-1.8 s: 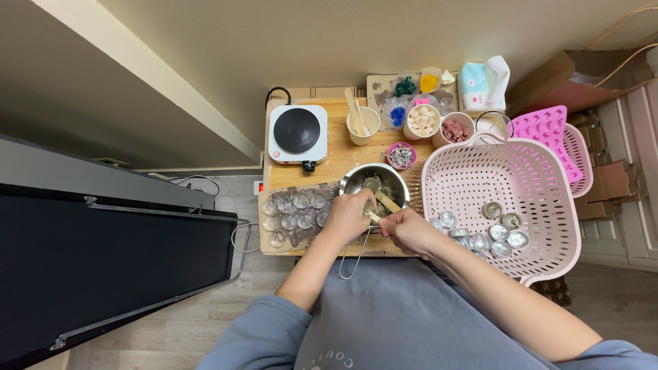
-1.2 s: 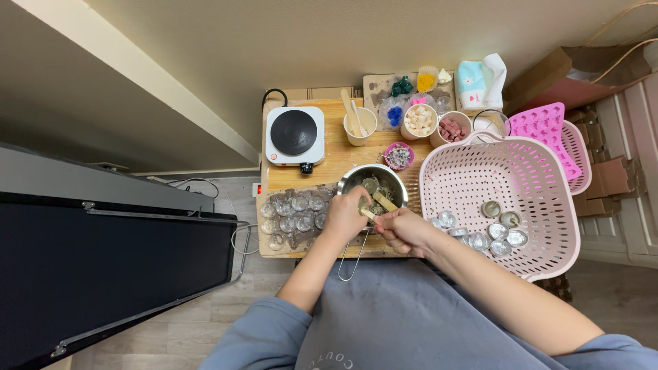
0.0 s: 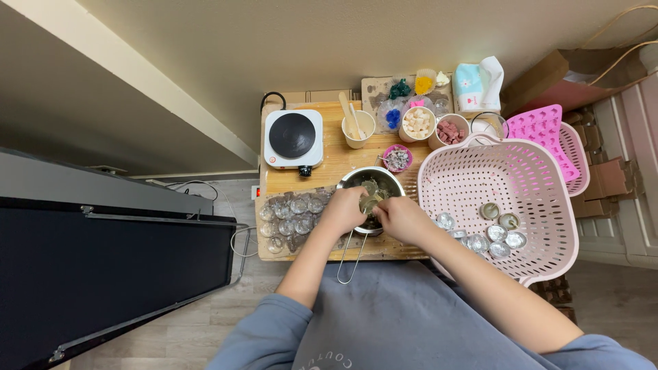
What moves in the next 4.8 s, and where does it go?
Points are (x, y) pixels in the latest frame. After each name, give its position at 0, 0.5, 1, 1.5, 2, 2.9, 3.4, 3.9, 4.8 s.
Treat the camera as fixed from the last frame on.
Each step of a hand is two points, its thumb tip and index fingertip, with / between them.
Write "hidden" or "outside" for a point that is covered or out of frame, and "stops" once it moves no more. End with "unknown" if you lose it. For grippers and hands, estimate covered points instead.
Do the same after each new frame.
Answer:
small wooden craft stick: (373, 210) (374, 207) (376, 194) (370, 198) (369, 200) (366, 195) (365, 199) (367, 197) (369, 196)
clear tealight cup: (366, 205) (361, 201) (352, 194) (357, 202) (360, 195) (356, 198) (358, 200) (359, 199) (359, 195)
left hand: (371, 208)/(368, 198) (350, 203)/(353, 188) (352, 206)/(357, 187) (353, 210)/(363, 192) (356, 203)/(365, 188) (357, 216)/(348, 198) (361, 219)/(353, 201) (349, 204)/(350, 194) (353, 194)/(360, 185)
right hand: (374, 210)/(381, 216) (382, 208)/(392, 214) (391, 205)/(389, 196) (392, 206)/(380, 196) (383, 203)/(379, 204) (382, 202)/(375, 206) (377, 204)/(374, 201) (377, 200)/(377, 198) (380, 198)/(379, 205)

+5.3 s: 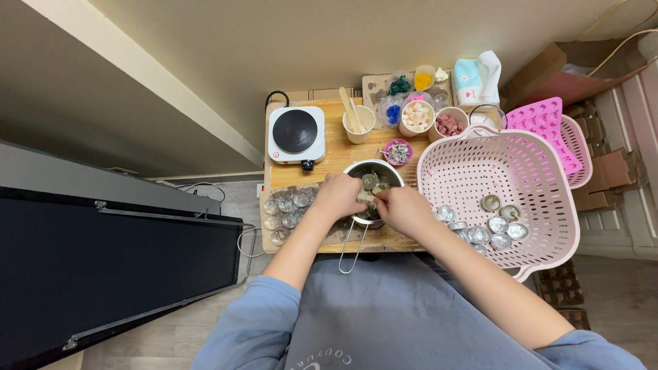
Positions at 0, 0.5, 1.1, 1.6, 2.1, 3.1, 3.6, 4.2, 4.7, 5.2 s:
small wooden craft stick: (371, 196) (372, 197) (374, 194) (370, 200) (370, 196) (372, 203) (377, 205) (372, 212) stops
clear tealight cup: (363, 196) (360, 198) (355, 195) (357, 201) (358, 200) (360, 194) (336, 191) (274, 235) (246, 262) (246, 262)
left hand: (361, 205)/(353, 196) (361, 214)/(350, 202) (359, 207)/(359, 191) (360, 208)/(362, 196) (358, 205)/(361, 193) (368, 202)/(364, 190) (346, 206)/(346, 182) (304, 236)/(289, 221) (298, 245)/(278, 227) (297, 242)/(270, 226)
right hand: (377, 201)/(378, 200) (381, 207)/(384, 207) (388, 204)/(385, 197) (386, 212)/(380, 201) (385, 207)/(380, 197) (387, 206)/(379, 214) (386, 210)/(385, 205) (382, 220)/(383, 215) stops

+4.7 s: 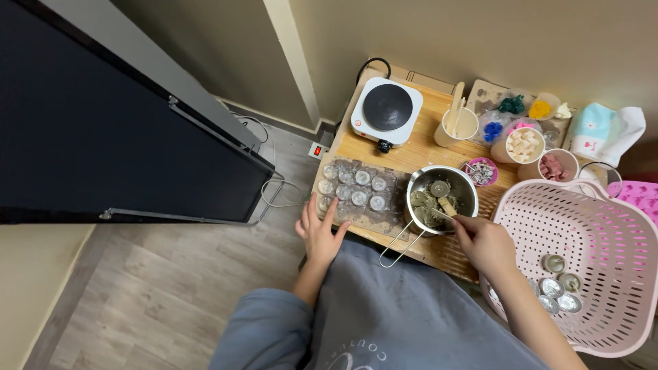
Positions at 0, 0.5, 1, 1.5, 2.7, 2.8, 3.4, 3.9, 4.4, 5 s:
small wooden craft stick: (443, 215) (441, 213) (427, 211) (499, 186) (511, 170) (502, 173) (481, 220) (462, 225) (454, 224) (450, 222)
tealight cup with gray-green wax: (553, 263) (553, 263) (553, 263) hidden (473, 190) (465, 193) (448, 214) (440, 215) stops
left hand: (349, 222)/(336, 199) (348, 219)/(328, 195) (355, 214)/(334, 192) (445, 191)/(442, 169) (484, 202)/(493, 178) (480, 209)/(489, 184) (477, 226)/(478, 210) (454, 219)/(460, 209) (446, 221)/(455, 212) (444, 219)/(453, 211)
right hand: (454, 226)/(455, 220) (451, 222)/(453, 218) (436, 217)/(439, 216) (506, 200)/(496, 205) (521, 183)/(508, 187) (514, 185)/(500, 192) (494, 233)/(492, 238) (476, 236)/(470, 235) (467, 235)/(460, 239) (459, 232)/(450, 237)

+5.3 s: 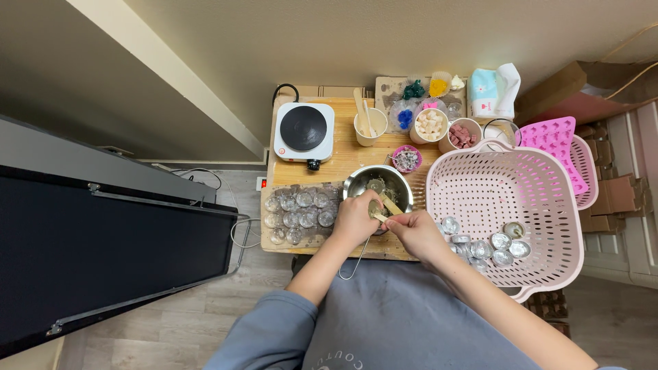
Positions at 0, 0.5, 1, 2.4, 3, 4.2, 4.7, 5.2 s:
small wooden craft stick: (380, 217) (380, 214) (380, 208) (382, 210) (385, 201) (377, 209) stops
left hand: (383, 219)/(379, 205) (382, 213)/(380, 207) (375, 210)/(379, 202) (374, 202)/(371, 200) (367, 196)/(369, 193) (381, 210)/(378, 200) (381, 213)/(372, 200) (373, 209)/(366, 194)
right hand: (388, 224)/(382, 231) (389, 219)/(387, 217) (390, 215)/(386, 220) (384, 213)/(386, 216) (392, 209)/(394, 208) (386, 217)/(384, 226) (380, 216)/(376, 222) (376, 212)/(375, 216)

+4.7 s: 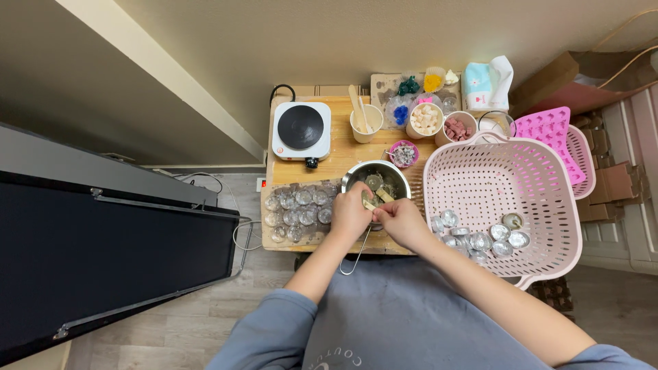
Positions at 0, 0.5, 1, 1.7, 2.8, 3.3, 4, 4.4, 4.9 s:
small wooden craft stick: (370, 206) (370, 204) (374, 200) (372, 202) (376, 201) (376, 198) (378, 194) (376, 194) (372, 188)
right hand: (377, 213)/(374, 219) (374, 209)/(372, 213) (383, 207)/(390, 213) (380, 213)/(385, 216) (385, 217)/(386, 215) (391, 200)/(394, 203) (388, 202)/(395, 205) (387, 196)/(389, 194) (384, 194)/(385, 192)

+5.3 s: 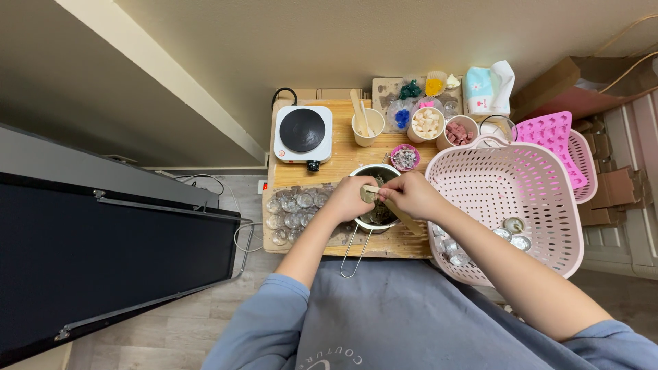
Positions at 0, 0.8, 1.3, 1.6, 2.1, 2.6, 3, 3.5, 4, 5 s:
small wooden craft stick: (372, 189) (378, 202) (385, 201) (379, 207) (374, 211) (374, 205) (376, 200) (382, 201) (388, 207) (379, 204)
tealight cup with gray-green wax: (368, 193) (375, 208) (375, 203) (372, 205) (371, 208) (370, 205) (369, 202) hidden hidden (373, 203)
left hand: (377, 200)/(377, 194) (370, 214)/(375, 212) (367, 210)/(371, 199) (365, 210)/(372, 203) (364, 212)/(368, 205) (364, 208)/(364, 201) (361, 209)/(355, 184) (355, 198)/(360, 193) (364, 208)/(365, 194) (376, 189)/(381, 195)
right hand: (382, 194)/(380, 196) (391, 204)/(390, 203) (398, 203)/(400, 205) (400, 217)/(395, 216) (395, 225)/(393, 220) (390, 220)/(387, 216) (384, 206)/(391, 214) (389, 206)/(396, 211) (401, 210)/(403, 211) (389, 211)/(391, 211)

